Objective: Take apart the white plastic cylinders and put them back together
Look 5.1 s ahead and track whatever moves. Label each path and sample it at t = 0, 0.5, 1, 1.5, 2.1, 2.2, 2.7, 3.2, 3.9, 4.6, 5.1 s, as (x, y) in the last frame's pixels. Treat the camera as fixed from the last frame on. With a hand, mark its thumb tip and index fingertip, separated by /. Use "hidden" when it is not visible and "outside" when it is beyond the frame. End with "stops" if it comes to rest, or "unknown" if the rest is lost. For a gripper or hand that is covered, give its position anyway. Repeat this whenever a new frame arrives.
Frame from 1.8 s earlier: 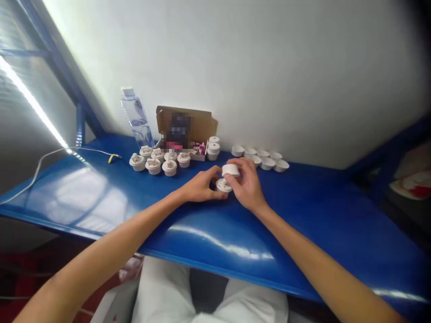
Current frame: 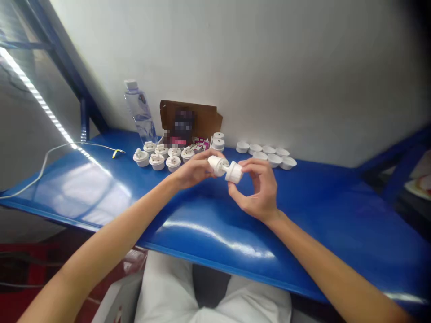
white plastic socket body: (218, 165) (219, 168) (220, 168) (217, 172) (223, 173) (223, 170) (221, 171) (221, 173) (221, 172) stops
left hand: (213, 172)/(222, 161) (225, 168)/(225, 168) (225, 170)/(224, 170) (223, 159)/(220, 176) (228, 182)/(228, 169) (228, 179)/(226, 166) (226, 165)/(221, 173) (226, 164)/(221, 172) (228, 167)/(225, 169) (227, 170)/(223, 165) (228, 170)/(224, 166)
right hand: (232, 185)/(241, 172) (229, 183)/(235, 171) (226, 182)/(232, 169) (226, 185)/(225, 174) (228, 173)/(227, 170) (228, 172)/(227, 168) (224, 182)/(227, 166) (224, 184)/(225, 169) (222, 183)/(227, 166) stops

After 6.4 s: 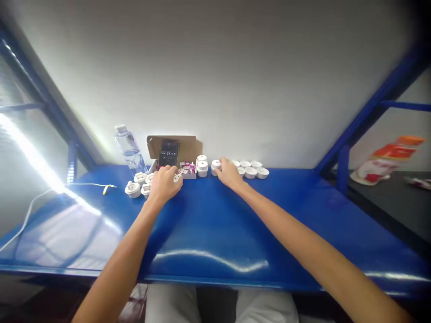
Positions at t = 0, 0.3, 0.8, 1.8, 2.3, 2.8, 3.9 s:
white plastic socket body: (177, 178) (177, 180) (194, 188) (212, 194) (211, 194) (210, 193) (215, 192)
white plastic cap: (224, 171) (223, 179) (221, 192) (224, 191) (222, 193) (223, 193) (227, 194)
left hand: (181, 176)/(179, 175) (180, 181)/(177, 174) (198, 187)/(198, 184) (219, 200)/(217, 193) (216, 189)/(214, 191) (215, 186)/(214, 191) (225, 201)/(221, 183)
right hand: (217, 169)/(219, 163) (219, 167)/(215, 157) (227, 187)/(220, 187) (221, 200)/(219, 186) (218, 200)/(220, 188) (218, 202)/(219, 191) (225, 183)/(222, 191)

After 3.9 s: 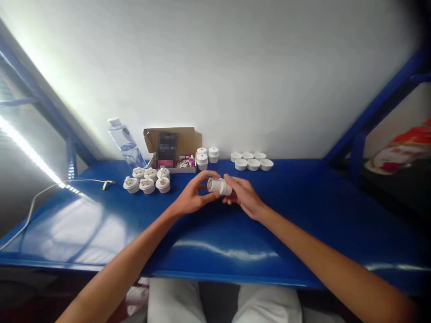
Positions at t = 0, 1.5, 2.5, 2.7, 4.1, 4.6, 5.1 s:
white plastic socket body: (213, 186) (214, 166) stops
white plastic cap: (226, 188) (214, 159) stops
white plastic socket body: (162, 185) hidden (195, 188) (207, 184) (206, 188) (210, 186) (208, 182)
white plastic cap: (240, 164) hidden (223, 184) (219, 195) (218, 187) (222, 187) (221, 183)
left hand: (223, 196)/(219, 177) (177, 177)/(174, 173) (194, 198)/(201, 184) (207, 194)/(206, 181) (209, 176)/(214, 188) (219, 197)/(212, 181) (217, 185)/(216, 186)
right hand: (223, 176)/(220, 185) (223, 175)/(218, 161) (221, 183)/(218, 179) (217, 192)/(217, 183) (216, 196)/(213, 183) (217, 182)/(217, 183) (217, 186)/(217, 180)

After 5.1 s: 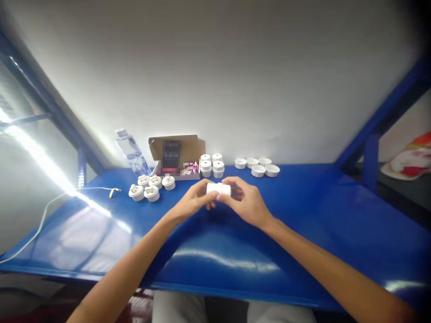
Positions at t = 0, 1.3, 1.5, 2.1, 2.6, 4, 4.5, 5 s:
white plastic socket body: (212, 189) (230, 174) (230, 174) (231, 171) (229, 168) (226, 164) stops
white plastic cap: (225, 191) (230, 168) (230, 168) (228, 166) (230, 161) (228, 157) stops
white plastic socket body: (168, 182) (168, 182) (168, 182) (168, 182) (168, 182) (215, 195) stops
white plastic cap: (240, 162) (240, 162) (240, 162) (240, 162) hidden (235, 191) (228, 195) (225, 197)
left hand: (220, 193)/(220, 194) (219, 208)/(221, 199) (219, 210)/(220, 203) (219, 212)/(219, 207) (220, 216)/(220, 207) (218, 206)/(218, 192) (220, 195)/(216, 193) (217, 188)/(215, 195)
right hand: (220, 194)/(220, 187) (233, 184)/(238, 182) (232, 189)/(231, 177) (235, 166)/(242, 162) (229, 168)/(232, 157) (232, 199)/(236, 189) (226, 206)/(222, 188) (223, 205)/(222, 190)

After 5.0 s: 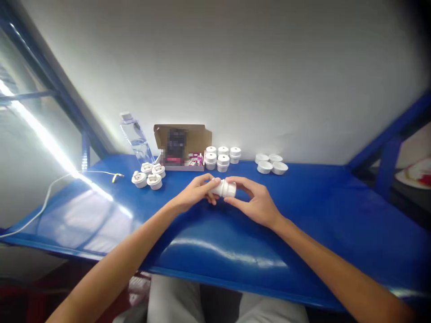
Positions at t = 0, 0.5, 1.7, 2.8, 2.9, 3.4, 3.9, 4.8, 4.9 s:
white plastic socket body: (218, 188) (219, 191) (235, 169) (234, 165) stops
white plastic cap: (230, 189) (231, 194) (237, 162) (235, 158) stops
white plastic socket body: (154, 181) (154, 181) (154, 181) (193, 187) (216, 197) (228, 201) (219, 186) stops
white plastic cap: (265, 167) (265, 167) (265, 167) (242, 187) (242, 187) (233, 194) (232, 188) stops
left hand: (222, 180)/(218, 187) (229, 205)/(225, 188) (205, 178)/(203, 169) (205, 176)/(205, 174) (212, 176)/(212, 171) (233, 210)/(230, 196) (226, 187)/(224, 189) (225, 184)/(222, 191) (229, 192)/(224, 189)
right hand: (227, 198)/(227, 182) (229, 183)/(223, 191) (235, 167)/(240, 161) (236, 196)/(239, 184) (235, 194)/(239, 183) (232, 204)/(228, 189) (229, 196)/(229, 183) (228, 201)/(228, 186) (229, 194)/(228, 187)

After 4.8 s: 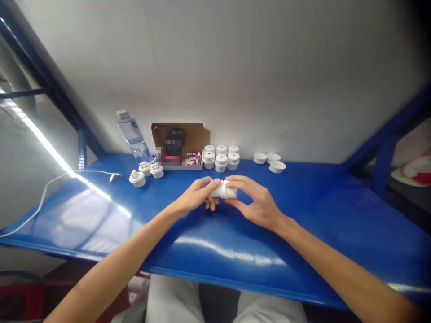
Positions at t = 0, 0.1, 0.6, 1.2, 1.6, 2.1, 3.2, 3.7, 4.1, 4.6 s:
white plastic socket body: (218, 189) (218, 187) (222, 194) (231, 186) (250, 173) (246, 159) stops
white plastic cap: (230, 190) (231, 187) (234, 196) (241, 181) (252, 166) (246, 152) stops
white plastic socket body: (156, 170) (156, 170) (156, 170) (156, 170) (156, 170) (155, 169) (216, 191) (226, 198) (226, 193) (215, 187)
white plastic cap: (259, 158) (259, 158) (259, 158) (259, 158) (259, 158) (259, 158) (238, 186) (238, 182) (236, 181) (227, 186)
left hand: (223, 183)/(221, 190) (227, 191)/(222, 188) (230, 205)/(228, 193) (226, 194)/(224, 180) (193, 168)/(192, 167) (162, 167)/(154, 164) (219, 200)/(218, 187) (231, 209)/(226, 192) (231, 195)/(229, 188) (220, 181)/(219, 186)
right hand: (226, 200)/(226, 186) (227, 193)/(226, 186) (231, 182)/(229, 196) (237, 180)/(242, 177) (250, 175)/(253, 174) (251, 176)/(253, 160) (232, 183)/(232, 178) (231, 183)/(232, 176) (241, 172)/(235, 167) (226, 196)/(224, 181)

